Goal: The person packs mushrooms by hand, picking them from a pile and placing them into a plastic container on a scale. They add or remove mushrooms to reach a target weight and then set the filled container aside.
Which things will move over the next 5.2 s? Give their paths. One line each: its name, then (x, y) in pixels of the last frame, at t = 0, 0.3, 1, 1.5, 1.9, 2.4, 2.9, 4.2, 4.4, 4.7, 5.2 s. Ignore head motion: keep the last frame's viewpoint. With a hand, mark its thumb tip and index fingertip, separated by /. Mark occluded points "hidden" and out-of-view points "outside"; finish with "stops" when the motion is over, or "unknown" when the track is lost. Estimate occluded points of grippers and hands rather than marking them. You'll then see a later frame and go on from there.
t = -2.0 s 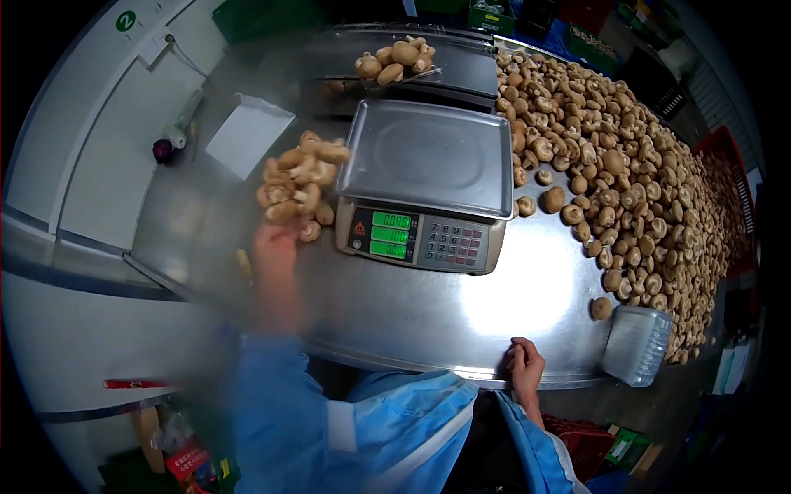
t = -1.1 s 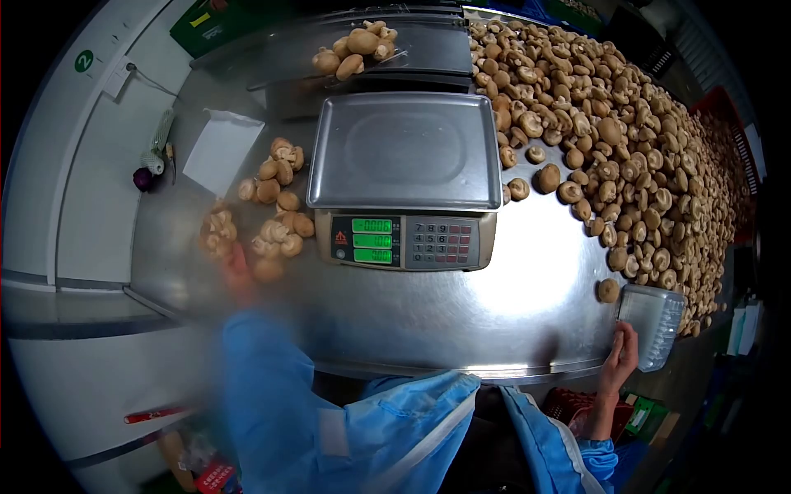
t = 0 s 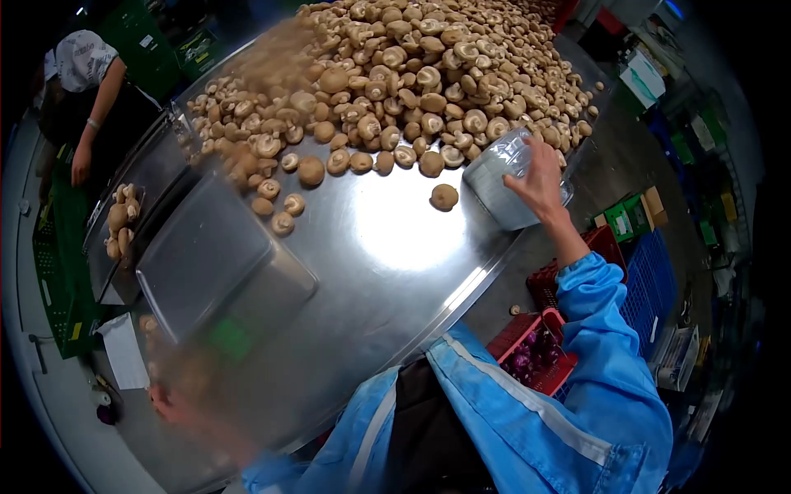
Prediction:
clear plastic mushroom tray: (529, 167) (393, 278) (377, 212) (364, 129) (364, 152) (303, 205) (216, 261) (204, 258) stops
brown mushroom with white stem: hidden hidden hidden hidden hidden hidden hidden (172, 222) (172, 222) (188, 221) (158, 206)
left hand: (167, 388)/(154, 385) (318, 288)/(300, 252) (346, 214)/(345, 212) (333, 144)/(335, 136) (337, 169)/(338, 160) (271, 244)/(271, 234) (200, 295)/(200, 288) (211, 279)/(188, 246) (193, 267)/(177, 244) (199, 218)/(189, 218) (176, 210)/(172, 205)
right hand: (509, 174)/(528, 139) (412, 299)/(394, 247) (407, 204)/(405, 197) (392, 130)/(390, 129) (408, 145)/(397, 144) (352, 182)/(342, 177) (252, 243)/(250, 222) (231, 275)/(208, 240) (230, 275)/(211, 235) (240, 255)/(229, 224) (253, 228)/(247, 211)

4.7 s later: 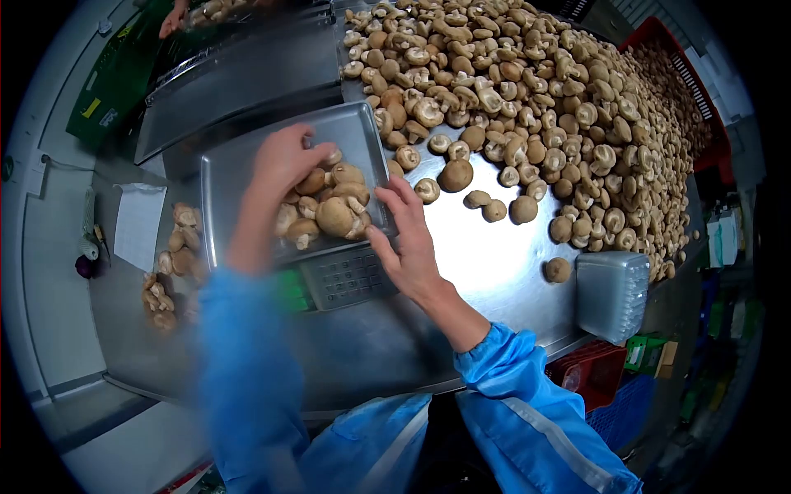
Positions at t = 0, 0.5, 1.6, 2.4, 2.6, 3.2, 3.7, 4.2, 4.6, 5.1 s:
clear plastic mushroom tray: hidden hidden hidden hidden (632, 288) (552, 355) (492, 307) (510, 215) (519, 149) (521, 200)
small pale mushroom: hidden (406, 199) (460, 254) (535, 252) (535, 252) (535, 252) (535, 252) hidden hidden hidden
brown mushroom with white stem: (330, 157) (338, 135) (320, 183) hidden hidden hidden hidden hidden hidden hidden
left hand: (328, 149)/(310, 139) (323, 135)/(319, 124) (299, 177)/(301, 170) (446, 331)/(452, 323) (472, 340)/(477, 332) (530, 324)/(545, 298) (461, 299)/(455, 291) (479, 205)/(469, 198) (478, 147)/(476, 148) (491, 200)/(486, 192)
right hand: (371, 232)/(380, 192) (412, 217)/(412, 191) (470, 249)/(462, 237) (615, 317)/(647, 297) (616, 317)/(649, 296) (550, 388)/(565, 330) (523, 320)/(527, 301) (539, 226)/(537, 216) (544, 169)/(537, 165) (546, 219)/(541, 212)

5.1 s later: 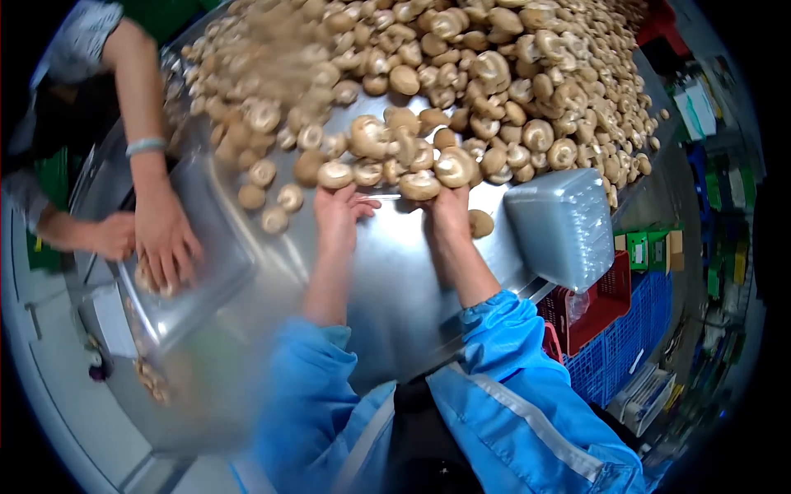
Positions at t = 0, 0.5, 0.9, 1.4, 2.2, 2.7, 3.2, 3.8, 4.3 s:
clear plastic mushroom tray: (393, 163) (418, 247) (396, 257) (363, 261) (225, 276) (184, 271) (170, 280) (178, 274) (167, 284)
left hand: (352, 181)/(348, 173) (287, 389)/(270, 373) (308, 389)/(291, 376) (142, 277)/(113, 264) (179, 332)/(184, 309) (159, 306)/(159, 290) (158, 297)/(141, 275) (181, 274)/(168, 256) (139, 265)/(132, 244)
right hand: (435, 171)/(428, 164) (449, 253)/(451, 235) (433, 262)/(431, 244) (397, 264)/(397, 246) (260, 261)/(249, 262) (224, 262)/(213, 229) (211, 280)/(189, 246) (206, 277)/(182, 261) (210, 291)/(187, 247)

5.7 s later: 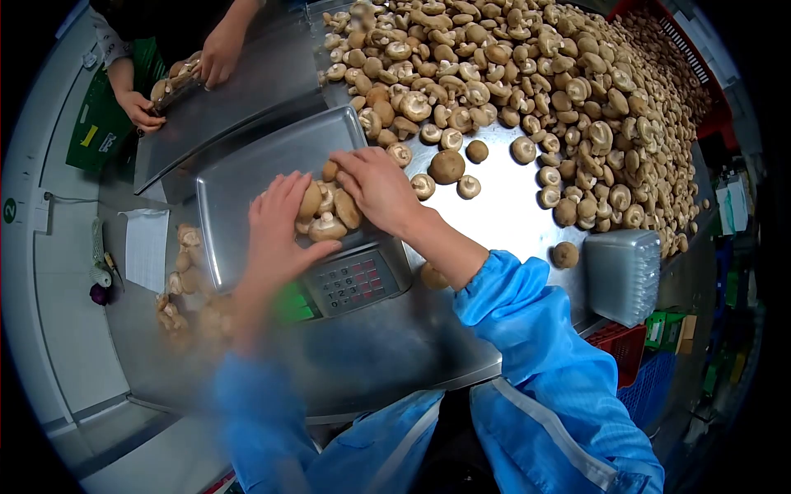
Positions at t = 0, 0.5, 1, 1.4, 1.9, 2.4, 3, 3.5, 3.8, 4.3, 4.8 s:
clear plastic mushroom tray: (326, 207) (319, 208) (299, 190) (283, 192) stops
clear plastic mushroom tray: hidden hidden hidden hidden (642, 267) (631, 283) (474, 274) (460, 184) (456, 113) (461, 151) (509, 182)
large brown mushroom: (434, 275) (434, 275) (434, 275) (434, 275) (466, 197) (462, 193) (462, 193) (462, 193) hidden hidden hidden
left hand: (335, 245)/(306, 178) (329, 241)/(299, 178) (311, 214)/(290, 168) (443, 310)/(436, 262) (481, 231)/(481, 201) (523, 282)/(513, 220) (437, 275)/(436, 263) (441, 188)/(430, 180) (430, 119)/(434, 111) (435, 160)/(439, 153) (473, 200)/(469, 180)
right hand: (342, 174)/(338, 156) (345, 183)/(346, 166) (620, 225)/(635, 204) (635, 278)/(660, 262) (633, 291)/(665, 271) (622, 310)/(651, 278) (535, 255)/(522, 254) (504, 173)/(498, 169) (494, 109)/(492, 115) (518, 151)/(510, 141) (560, 204)/(556, 190)

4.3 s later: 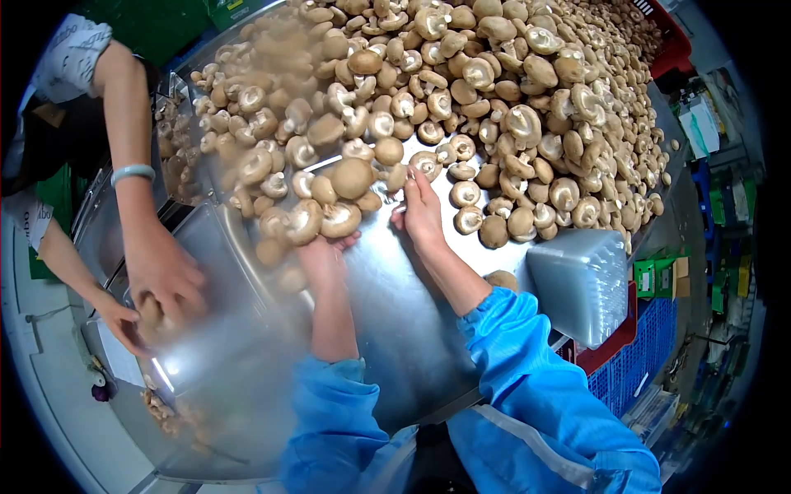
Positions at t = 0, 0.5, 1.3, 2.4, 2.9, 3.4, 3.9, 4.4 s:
clear plastic mushroom tray: (350, 195) (404, 227) (216, 303) (209, 314) (213, 310) (217, 310) (212, 309) (204, 312)
round brown mushroom: hidden hidden (214, 296) hidden (189, 249) (194, 296) (206, 288) (218, 281)
left hand: (315, 224)/(320, 212) (352, 276)/(348, 247) (185, 341)/(184, 332) (203, 337)/(177, 314) (202, 339)/(177, 313) (192, 336)/(175, 311) (195, 335)/(165, 303) (343, 361)/(304, 330)
right hand: (411, 181)/(402, 168) (468, 247)/(465, 223) (253, 326)/(247, 292) (180, 274)/(172, 262) (191, 269)/(187, 254) (192, 323)/(179, 290) (215, 324)/(199, 290) (217, 193)/(201, 168)

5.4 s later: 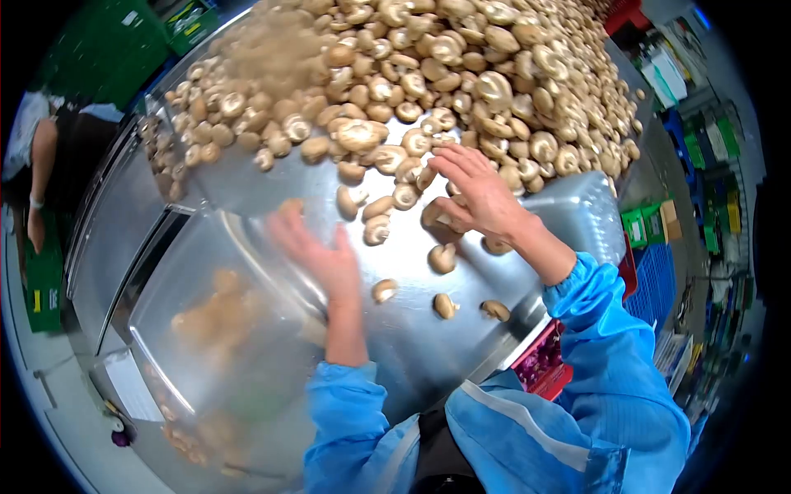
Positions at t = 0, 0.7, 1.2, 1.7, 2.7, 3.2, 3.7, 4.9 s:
clear plastic mushroom tray: hidden hidden (602, 218) (601, 222) (452, 342) (413, 210) (391, 159) (217, 335)
flat tan mushroom: (444, 305) (444, 305) (456, 299) (434, 231) (472, 243) hidden hidden hidden
small white-stemmed mushroom: (494, 310) (494, 310) (496, 306) (497, 303) (458, 279) hidden hidden hidden
left hand: (336, 228)/(293, 206) (396, 275)/(364, 248) (505, 366)/(513, 341) (476, 288)/(480, 264) (404, 347)/(401, 338) (374, 232)/(363, 219) (354, 184)/(350, 162) (206, 376)/(195, 353)
right hand: (445, 202)/(434, 160) (597, 249)/(624, 211) (590, 255)/(622, 216) (589, 252)/(620, 213) (517, 313)/(477, 331) (462, 229)/(451, 217) (439, 177)/(428, 169) (264, 323)/(249, 295)

